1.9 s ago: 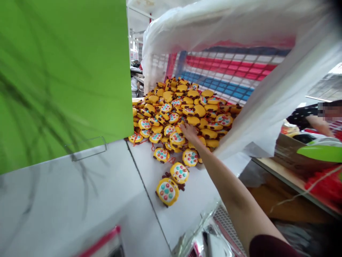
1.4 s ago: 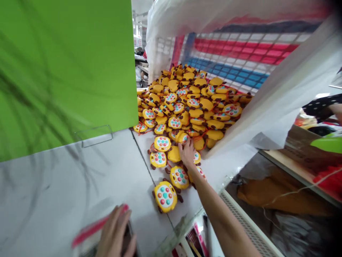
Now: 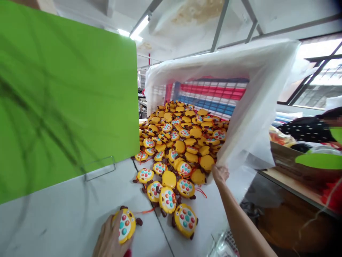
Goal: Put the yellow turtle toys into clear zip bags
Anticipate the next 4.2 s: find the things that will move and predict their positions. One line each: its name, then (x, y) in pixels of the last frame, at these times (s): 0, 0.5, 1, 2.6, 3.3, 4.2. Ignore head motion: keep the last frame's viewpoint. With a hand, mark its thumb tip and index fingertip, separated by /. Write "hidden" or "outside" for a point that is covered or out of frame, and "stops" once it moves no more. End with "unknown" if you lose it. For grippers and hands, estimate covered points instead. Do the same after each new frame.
yellow turtle toy: (126, 226) (133, 230) outside outside outside outside
left hand: (125, 235)/(121, 214) (134, 241)/(129, 207) outside/(115, 238) outside/(127, 256) outside/(130, 256) outside

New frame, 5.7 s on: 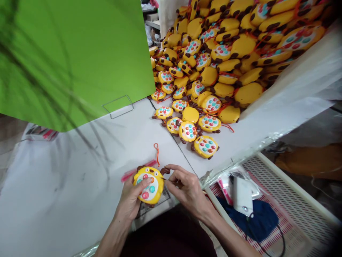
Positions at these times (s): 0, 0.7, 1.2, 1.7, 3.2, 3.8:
yellow turtle toy: (149, 186) (148, 185) (148, 185) (149, 187) (144, 241) (144, 198)
thin metal hand tool: (168, 180) (166, 183) (166, 183) (167, 182) (229, 198) (229, 198)
left hand: (152, 177)/(149, 172) (152, 177)/(148, 173) (152, 178)/(151, 174) (152, 178)/(152, 177) outside/(136, 224) (124, 192)/(138, 184)
right hand: (168, 181)/(172, 189) (168, 183)/(171, 191) (168, 183)/(173, 191) (167, 185)/(172, 192) outside (156, 190)/(148, 187)

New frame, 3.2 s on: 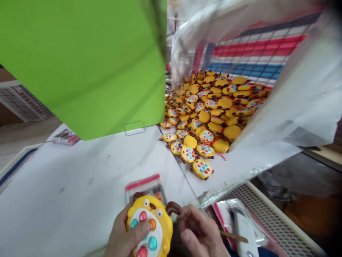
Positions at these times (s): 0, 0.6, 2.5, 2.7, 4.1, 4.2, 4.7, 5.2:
yellow turtle toy: (149, 228) (148, 200) (123, 149) stops
yellow turtle toy: (188, 153) (188, 153) (173, 153) (151, 159) (149, 179) (149, 179) (128, 161) (123, 171)
yellow turtle toy: (202, 168) (202, 168) (202, 168) (202, 168) (202, 168) (202, 168) (192, 167) (178, 166)
left hand: (152, 218)/(148, 203) (137, 186)/(146, 185) unknown
right hand: (178, 230)/(176, 230) (164, 183)/(156, 185) (176, 148)/(171, 146) (162, 156)/(159, 153) (154, 173)/(154, 174) (154, 174)/(154, 174) (194, 161)/(191, 159) (184, 162)/(185, 165)

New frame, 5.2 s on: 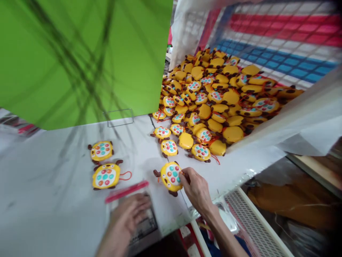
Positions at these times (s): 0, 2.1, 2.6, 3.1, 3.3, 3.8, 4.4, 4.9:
yellow turtle toy: (172, 176) (70, 169) stops
yellow turtle toy: (169, 148) (168, 147) (160, 162) (163, 162) (159, 166) (152, 182) (142, 189) (98, 156)
yellow turtle toy: (162, 133) (162, 133) (162, 133) (162, 133) (162, 133) (162, 133) (162, 133) (169, 150)
right hand: (181, 174)/(181, 175) (170, 149)/(168, 146) (162, 157)/(162, 157) (169, 157)/(171, 153) (165, 163)/(166, 158) (159, 175)/(156, 173) (152, 183)/(147, 180) (174, 150)/(172, 148)

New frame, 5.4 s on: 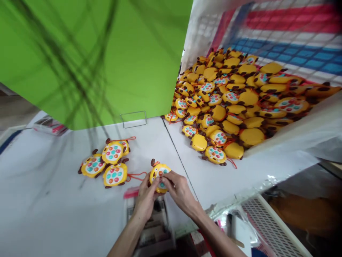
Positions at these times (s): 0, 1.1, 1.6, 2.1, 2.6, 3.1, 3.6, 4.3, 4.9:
yellow turtle toy: (161, 178) (150, 191) (101, 171) (73, 160) stops
yellow turtle toy: (199, 142) (199, 142) (198, 142) (193, 141) (165, 192) (159, 192) (153, 187) (155, 190) (142, 155)
left hand: (161, 177)/(160, 171) (155, 191)/(151, 178) unknown
right hand: (165, 177)/(161, 179) (162, 183)/(158, 178) (197, 150)/(199, 140) (197, 141)/(195, 137) (159, 175)/(158, 173) (164, 185)/(159, 173) (169, 178)/(165, 171) (163, 188)/(165, 176) (210, 163)/(209, 158)

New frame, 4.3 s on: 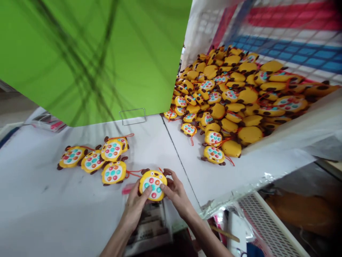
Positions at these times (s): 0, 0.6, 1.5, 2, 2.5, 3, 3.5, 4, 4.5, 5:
yellow turtle toy: (153, 186) (141, 152) (142, 137) stops
yellow turtle toy: (214, 154) (216, 153) (167, 182) (162, 185) (158, 187) (137, 159) stops
yellow turtle toy: (213, 138) (213, 138) (213, 138) (213, 138) (213, 138) (213, 138) (208, 140) (164, 182) (153, 175) (152, 185)
yellow turtle toy: hidden hidden (213, 128) (213, 128) (213, 128) (213, 128) (215, 129) (195, 163) (193, 160) (196, 159)
left hand: (152, 185)/(148, 177) (136, 162)/(139, 160) (167, 181)/(164, 172) (164, 188)/(158, 175) (160, 190)/(154, 174) (136, 171)/(139, 167) (152, 181)/(152, 178) (162, 170)/(162, 169) (150, 171)/(149, 165) (153, 179)/(151, 173)
right hand: (162, 184)/(164, 172) (208, 160)/(208, 155) (174, 170)/(173, 171) (170, 174)/(166, 177) (164, 184)/(162, 179) (202, 152)/(201, 148) (202, 146)/(209, 132) (165, 197)/(159, 167) (189, 167)/(186, 160) (165, 182)/(164, 168)

